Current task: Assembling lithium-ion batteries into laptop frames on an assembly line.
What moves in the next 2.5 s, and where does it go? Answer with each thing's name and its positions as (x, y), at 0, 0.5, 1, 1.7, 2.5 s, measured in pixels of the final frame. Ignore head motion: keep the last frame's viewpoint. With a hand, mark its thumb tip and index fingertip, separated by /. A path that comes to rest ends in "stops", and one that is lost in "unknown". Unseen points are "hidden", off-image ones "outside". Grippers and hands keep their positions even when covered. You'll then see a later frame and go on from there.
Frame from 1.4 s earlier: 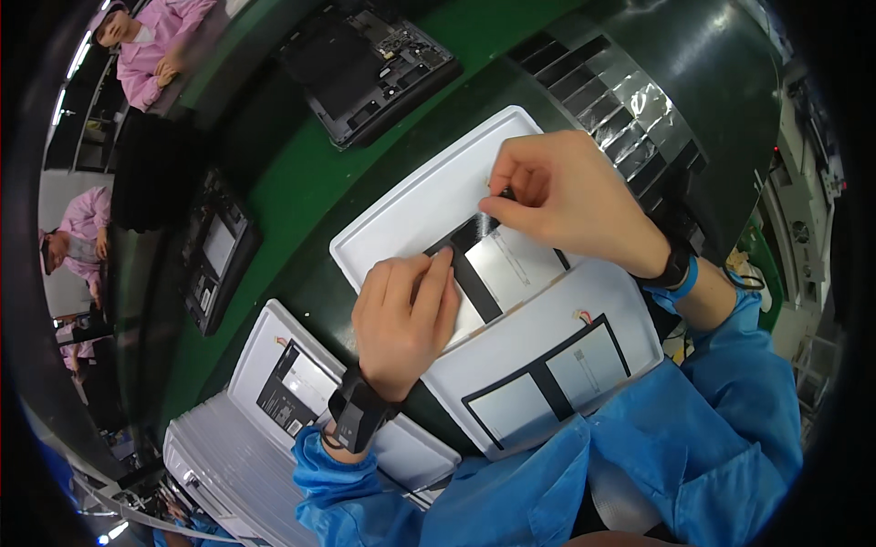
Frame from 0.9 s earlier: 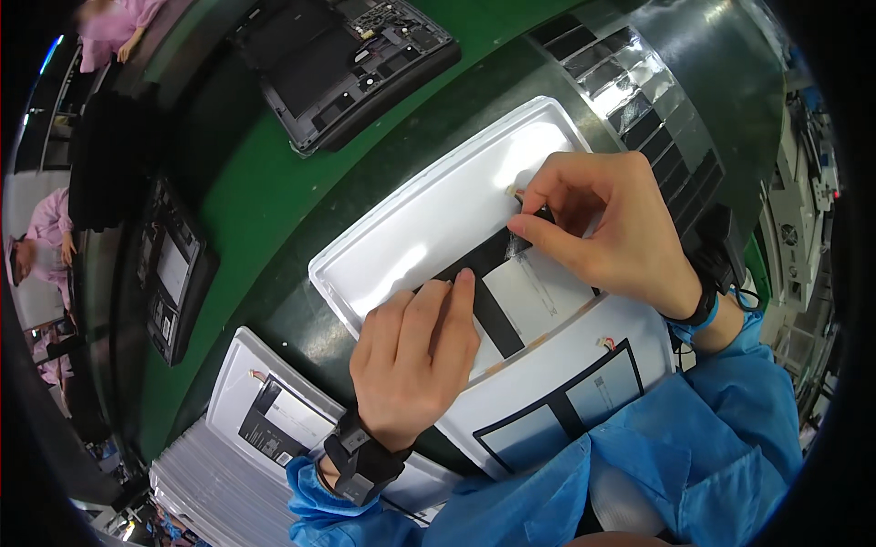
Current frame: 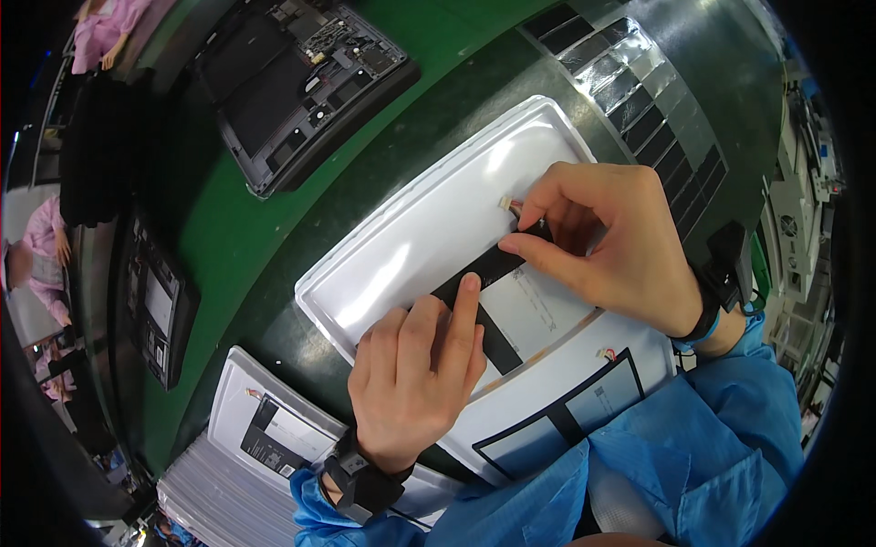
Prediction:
flat silver battery with black edges: (486, 327) (486, 327) (486, 327) (473, 345) outside
black tape strip: (494, 263) (502, 249) (502, 249) (484, 260) outside
left hand: (460, 328)/(471, 284) (447, 328)/(465, 281) (442, 323)/(472, 273) (452, 314)/(369, 310) outside
right hand: (521, 245)/(544, 228) (525, 245)/(543, 205) unknown

